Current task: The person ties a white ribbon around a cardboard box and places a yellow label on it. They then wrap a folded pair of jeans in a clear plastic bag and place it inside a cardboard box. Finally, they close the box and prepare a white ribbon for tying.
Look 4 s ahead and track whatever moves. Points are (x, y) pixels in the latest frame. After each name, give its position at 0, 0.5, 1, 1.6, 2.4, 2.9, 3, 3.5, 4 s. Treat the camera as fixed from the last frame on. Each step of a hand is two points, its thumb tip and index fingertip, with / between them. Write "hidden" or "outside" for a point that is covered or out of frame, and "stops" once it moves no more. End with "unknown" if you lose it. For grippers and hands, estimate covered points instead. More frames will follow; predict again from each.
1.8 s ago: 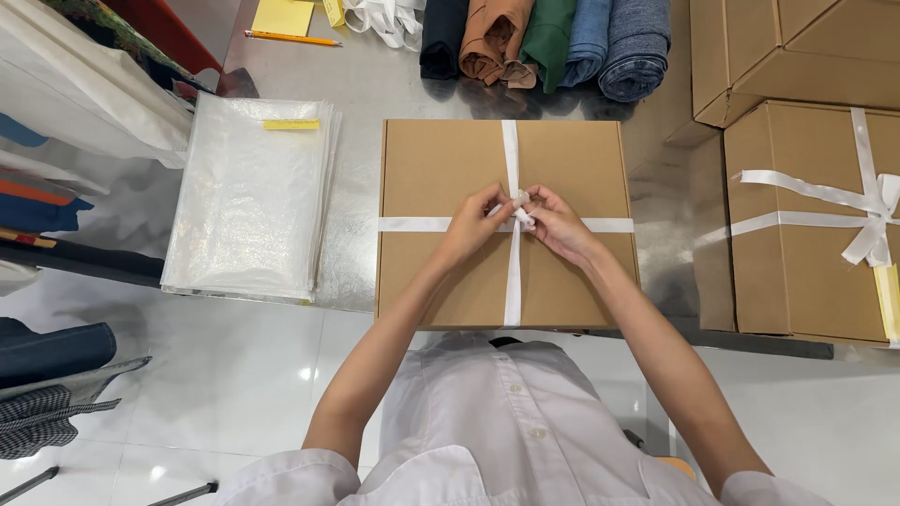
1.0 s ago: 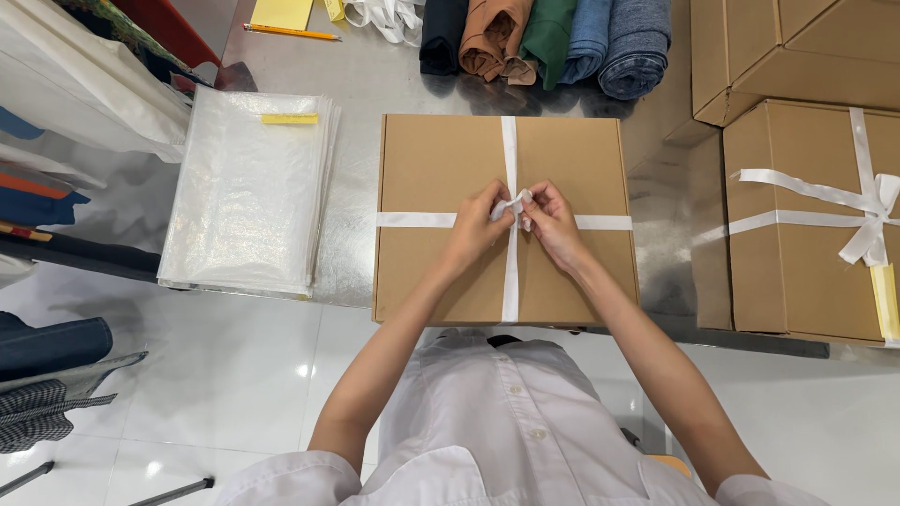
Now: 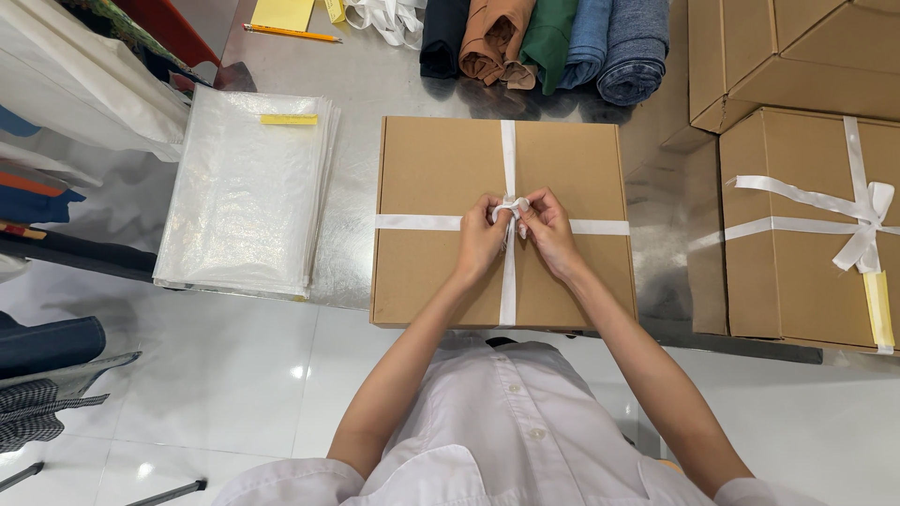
left hand: (507, 210)/(508, 209) (508, 211)/(504, 204) (511, 208)/(506, 205) (497, 198)/(495, 202) (485, 206)/(485, 206) (462, 214)/(466, 215) (459, 214)/(464, 216) (465, 198)/(466, 195) (488, 214)/(476, 215)
right hand: (521, 202)/(524, 204) (523, 200)/(526, 202) (522, 199)/(524, 201) (518, 202)/(519, 204) (525, 208)/(525, 210) (543, 212)/(543, 217) (542, 214)/(542, 218) (557, 200)/(549, 208) (543, 215)/(545, 216)

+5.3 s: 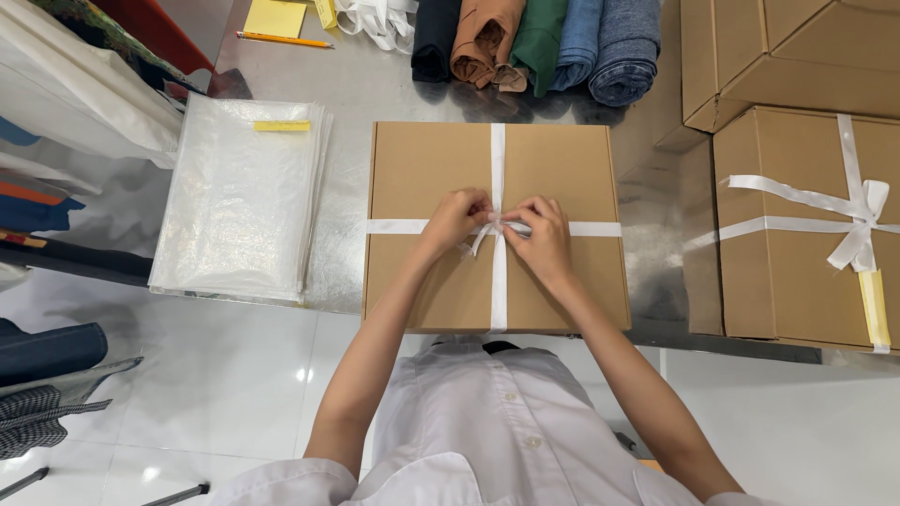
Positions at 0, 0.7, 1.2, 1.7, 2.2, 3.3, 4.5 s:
yellow paper label: (281, 126) (281, 126) (281, 126) (281, 126) (281, 126) (279, 127) (312, 134)
left hand: (492, 220)/(489, 216) (480, 196)/(473, 195) (477, 228)/(472, 229) (476, 235)/(471, 234) (430, 181)/(432, 192) (95, 150)/(117, 158) (290, 138)/(295, 123)
right hand: (504, 227)/(505, 219) (504, 230)/(505, 219) (524, 230)/(529, 226) (529, 229)/(534, 227) (557, 180)/(545, 182) (304, 140)/(299, 123) (347, 139)/(345, 128)

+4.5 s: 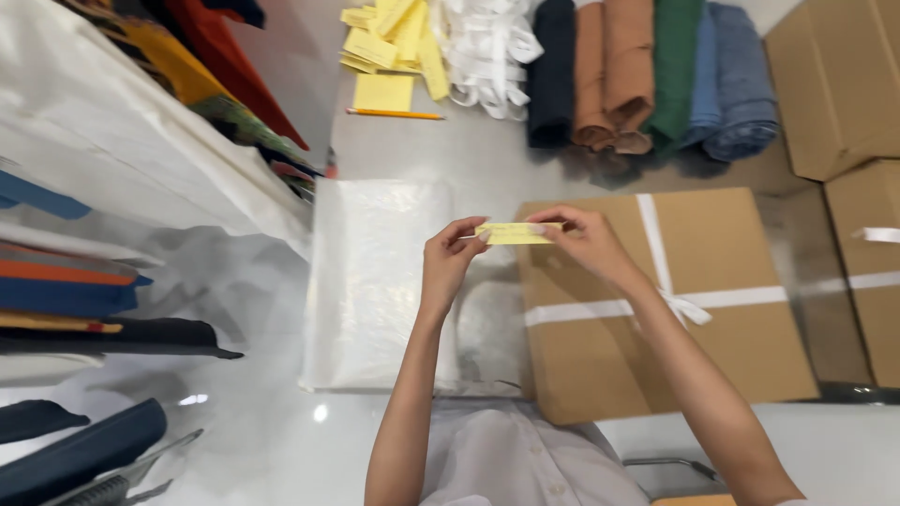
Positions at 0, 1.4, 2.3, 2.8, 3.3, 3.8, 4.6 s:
brown cardboard box: (661, 302) (661, 302) (661, 302) (661, 302) (646, 294) (635, 296) (755, 348)
yellow paper label: (517, 233) (722, 272) (719, 292) (714, 290) (704, 292) (706, 300) outside
left hand: (489, 236)/(485, 218) (682, 295)/(674, 290) (682, 287)/(672, 290) (766, 329)/(743, 300) (761, 338)/(744, 311) (753, 343)/(746, 328) (649, 285)/(616, 291)
right hand: (538, 230)/(532, 218) (740, 271)/(738, 259) (751, 295)/(747, 282) (754, 299)/(773, 260) (755, 297)/(737, 291) (743, 310)/(721, 304) (854, 403)/(834, 396)

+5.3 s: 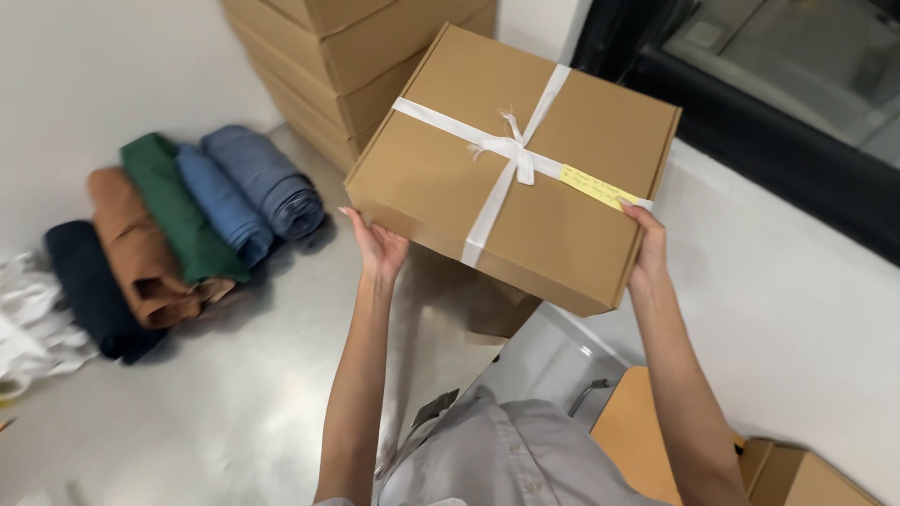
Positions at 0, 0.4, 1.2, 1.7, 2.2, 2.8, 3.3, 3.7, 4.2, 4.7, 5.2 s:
yellow paper label: (598, 188) (598, 188) (598, 188) (598, 188) (598, 188) (578, 173) (573, 172) (572, 168) stops
left hand: (342, 198)/(386, 189) (394, 166)/(422, 167) (410, 160)/(423, 157) (445, 164)/(423, 177) (468, 159)/(424, 167) (562, 175)/(563, 161) (563, 185)/(559, 170) (562, 181)/(560, 165) (552, 170)/(552, 163) (474, 140)/(483, 141) (220, 298)/(240, 289)
right hand: (618, 200)/(607, 203) (607, 178)/(597, 188) (589, 171)/(579, 188) (582, 172)/(591, 190) (568, 167)/(611, 185) (568, 189)/(578, 167) (569, 188)/(565, 185) (588, 180)/(584, 174) (601, 171)/(603, 164) (591, 128)/(585, 124) (378, 202)/(370, 198)

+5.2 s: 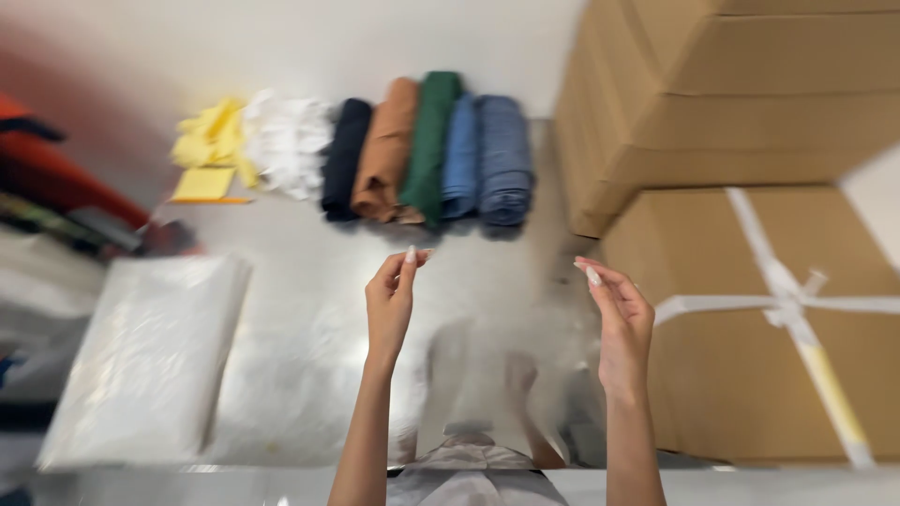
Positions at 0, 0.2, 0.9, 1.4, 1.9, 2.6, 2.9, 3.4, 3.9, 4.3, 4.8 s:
clear plastic bag: (148, 358) (148, 358) (148, 358) (151, 357) (140, 358) (227, 331) (245, 336) (262, 338) (299, 331) (319, 311) (334, 308)
left hand: (413, 254)/(430, 255) (329, 277)/(347, 277) (239, 343)/(213, 326) (233, 340)/(219, 332) (192, 321)/(192, 327) (329, 304)/(323, 313) (348, 313)/(343, 311) (338, 306)/(341, 312) (355, 296)/(348, 288) (390, 284)/(393, 287) (399, 286)/(403, 288)
right hand: (594, 278)/(588, 268) (508, 270)/(503, 261) (267, 312)/(275, 306) (263, 307)/(263, 298) (272, 306)/(271, 298) (321, 295)/(325, 287) (349, 291)/(343, 284) (358, 291)/(356, 283) (458, 263)/(472, 251) (517, 200)/(523, 221) (507, 180)/(522, 208)

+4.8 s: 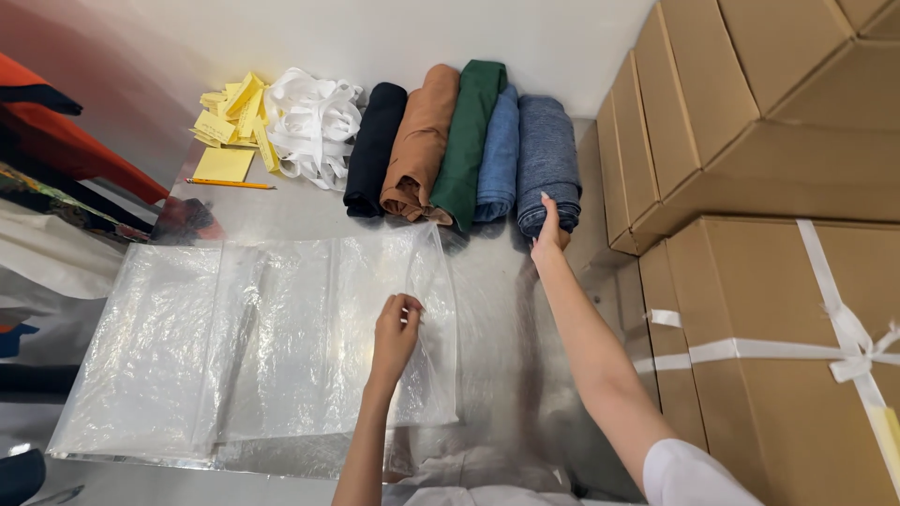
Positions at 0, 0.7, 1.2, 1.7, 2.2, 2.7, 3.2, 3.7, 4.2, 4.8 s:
clear plastic bag: (345, 335) (348, 348) (348, 351) (351, 352) (333, 390) (322, 415) (319, 496) (367, 416) (312, 495) outside
rolled dark blue jeans: (547, 166) (560, 294) (560, 295) (522, 379) (499, 415) outside (463, 489) (424, 433) (419, 432) (384, 382)
left hand: (414, 309)/(419, 310) (443, 337)/(448, 335) (446, 345)/(433, 326) (453, 334)/(451, 343) (440, 387)/(458, 379) (419, 409)/(415, 416) outside outside outside outside
right hand: (539, 194)/(551, 222) (583, 339)/(651, 365) (540, 292)/(578, 287) (513, 376)/(539, 355) (513, 418)/(500, 413) outside/(497, 486) (459, 457)/(466, 453) (421, 411)/(422, 405) (421, 410)/(422, 392) (393, 358)/(387, 347)

